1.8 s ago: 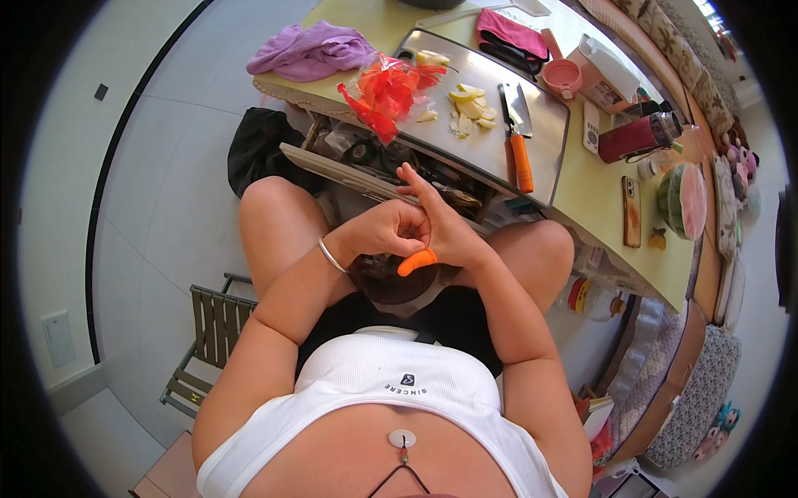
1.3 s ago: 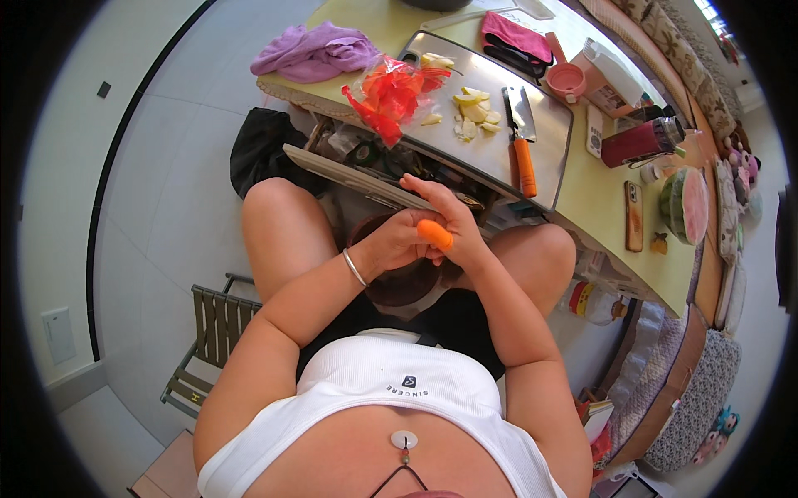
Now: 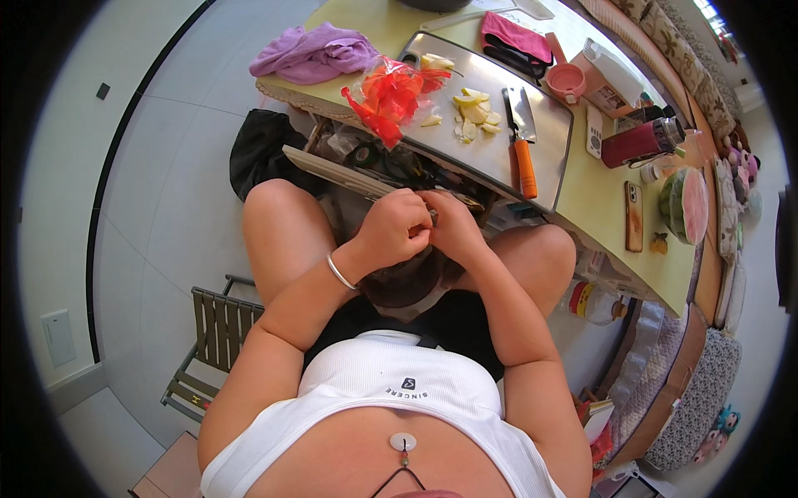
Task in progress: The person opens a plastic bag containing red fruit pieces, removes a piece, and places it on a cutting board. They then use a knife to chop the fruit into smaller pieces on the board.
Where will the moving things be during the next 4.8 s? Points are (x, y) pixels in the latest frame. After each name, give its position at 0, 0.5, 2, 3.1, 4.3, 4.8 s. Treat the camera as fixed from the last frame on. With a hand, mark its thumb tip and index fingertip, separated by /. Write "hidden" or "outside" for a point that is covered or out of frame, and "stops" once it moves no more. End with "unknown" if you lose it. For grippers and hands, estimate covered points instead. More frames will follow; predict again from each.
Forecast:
orange rubber finger cot: (431, 229) (428, 228) (453, 201) (487, 196) (465, 196) (460, 205)
left hand: (423, 232)/(422, 228) (419, 219)/(418, 214) (398, 182)/(397, 184) (416, 194)/(414, 197) (422, 199)/(421, 201) (423, 200)/(422, 202)
right hand: (416, 227)/(414, 196) (415, 220)/(413, 195) (442, 186)/(439, 189) (477, 184)/(474, 200) (453, 184)/(453, 189) (447, 191)/(458, 198)

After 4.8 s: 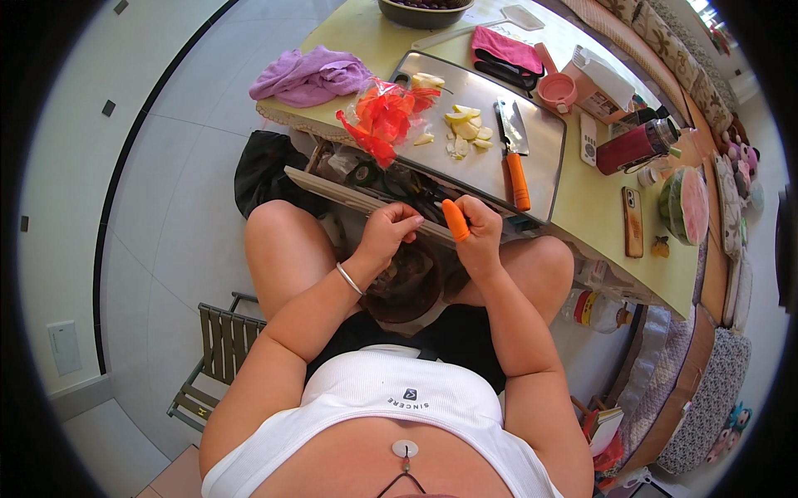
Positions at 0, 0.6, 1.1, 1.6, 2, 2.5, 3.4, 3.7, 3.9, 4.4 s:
orange rubber finger cot: (455, 220) (450, 225) (444, 219) (438, 225) (442, 225) (453, 218) (490, 200) (484, 200) (445, 219) (427, 228)
right hand: (442, 207)/(453, 214) (439, 210)/(453, 215) (435, 207)/(439, 204) (433, 216)/(439, 217) (432, 216)/(435, 211) (443, 206)/(438, 208) (492, 176)/(431, 175) (482, 178)/(430, 177) (430, 206)/(428, 189) (413, 221)/(404, 220)

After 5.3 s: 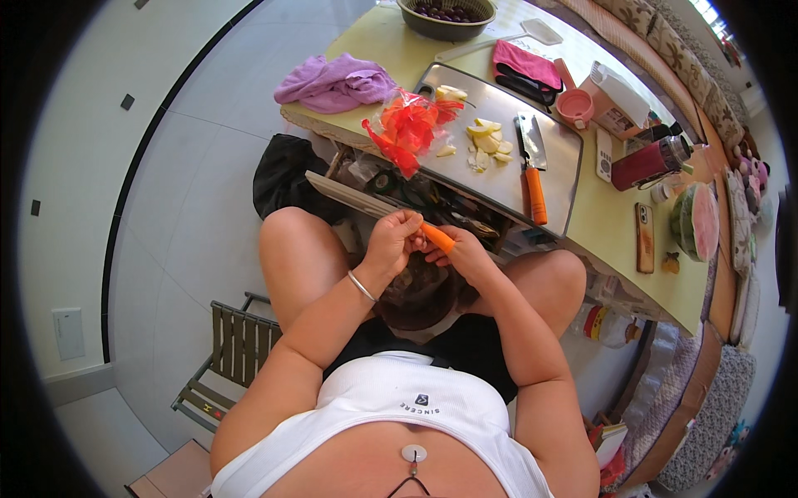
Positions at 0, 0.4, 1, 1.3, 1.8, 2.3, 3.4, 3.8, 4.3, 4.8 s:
orange rubber finger cot: (438, 238) (447, 228) (452, 227) (450, 230) (446, 227) (433, 233) (438, 229) (436, 232) (431, 229) (427, 229)
left hand: (418, 215)/(419, 223) (450, 256)/(447, 248) (448, 240)/(445, 238) (445, 241)/(444, 239) (435, 222)/(436, 224) (422, 215)/(422, 219) (429, 224)/(433, 220) (423, 222)/(428, 222) (414, 212)/(416, 216) (411, 210)/(413, 215)
right hand: (430, 233)/(421, 236) (439, 224)/(426, 232) (444, 225)/(430, 229) (440, 229)/(428, 235) (441, 227)/(431, 229) (433, 237)/(428, 231) (435, 231)/(441, 228) (436, 232)/(440, 240) (433, 228)/(424, 230) (432, 231)/(424, 233)

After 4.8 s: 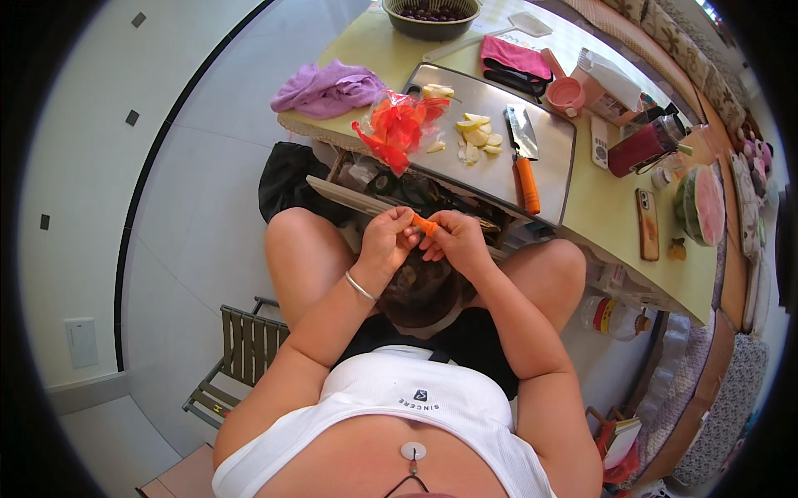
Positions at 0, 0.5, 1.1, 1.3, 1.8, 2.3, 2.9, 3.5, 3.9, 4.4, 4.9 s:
orange rubber finger cot: (424, 224) (425, 225) (427, 227) (399, 203) (447, 210) (436, 209) (425, 233) hidden hidden hidden hidden
clear plastic bag of red and orange pieces: (398, 126) (398, 126) (398, 126) (398, 126) (398, 126) (407, 121) (422, 231) (428, 254) (424, 255) (425, 261) (416, 238)
left hand: (407, 207)/(409, 212) (417, 226)/(415, 224) (418, 222)/(416, 223) (388, 201)/(388, 201) (407, 189)/(402, 178) (401, 110)/(394, 95) (411, 199)/(407, 194) (423, 218)/(420, 214) (425, 223)/(420, 221) (427, 233)/(426, 228) (417, 251)/(422, 222)
right hand: (428, 227)/(420, 229) (423, 231)/(415, 213) (430, 234)/(429, 217) (452, 223)/(455, 216) (449, 216)/(443, 206) (441, 216)/(437, 211) (442, 230)/(437, 220) (444, 226)/(447, 220) (438, 238)/(438, 227) (435, 245)/(435, 236) (438, 239)/(439, 229)

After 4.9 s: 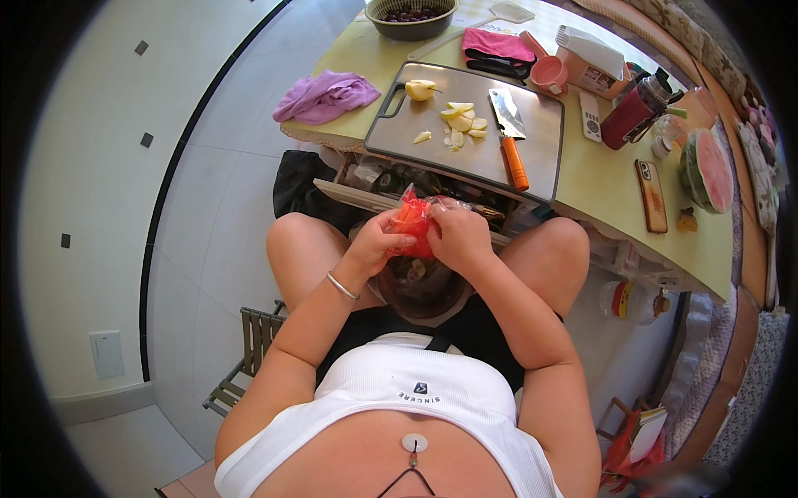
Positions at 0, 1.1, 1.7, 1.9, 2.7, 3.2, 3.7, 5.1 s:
clear plastic bag of red and orange pieces: (414, 225) (410, 222) (397, 215) (407, 225) (413, 233) (412, 234) (403, 203) (452, 187)
cream table drawer: (394, 193) (394, 193) (394, 193) (394, 193) (394, 193) (394, 193) (394, 193) (423, 203)
left hand: (414, 238)/(419, 211) (400, 225)/(407, 209) (390, 222)/(398, 205) (394, 228)/(409, 210) (401, 231)/(409, 217) (397, 224)/(403, 213) (395, 207)/(403, 198) (380, 196)/(380, 199)
right hand: (435, 225)/(436, 216) (430, 223)/(436, 215) (430, 223)/(431, 199) (433, 218)/(428, 191) (423, 227)/(425, 218) (437, 217)/(429, 203) (503, 174)/(496, 165) (552, 172)/(549, 162)

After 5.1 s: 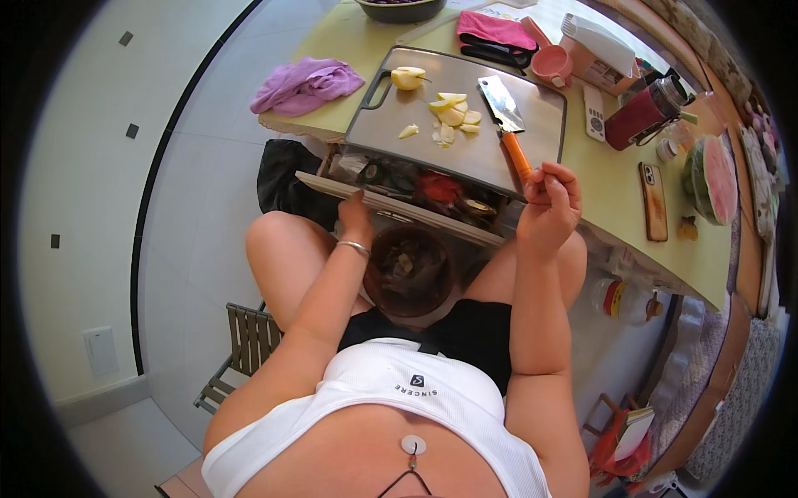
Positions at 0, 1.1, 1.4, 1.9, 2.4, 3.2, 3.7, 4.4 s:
cream table drawer: (409, 199) (432, 184) stops
knife with orange handle: (509, 129) (509, 129) (505, 131) (541, 134) (450, 111) (453, 141) (450, 143) (456, 145)
left hand: (364, 189)/(365, 192) (412, 193)/(415, 196) (432, 206)/(432, 207) (405, 142)/(401, 137) (411, 143)/(407, 135) (416, 138)/(414, 135) (410, 135)/(408, 133) (410, 136)/(406, 135)
right hand: (551, 175)/(547, 165) (524, 162)/(521, 153) (522, 165)/(526, 149) (533, 165)/(542, 143) (455, 138)/(454, 100) (458, 163)/(452, 127) (450, 165)/(448, 132) (459, 168)/(454, 133)

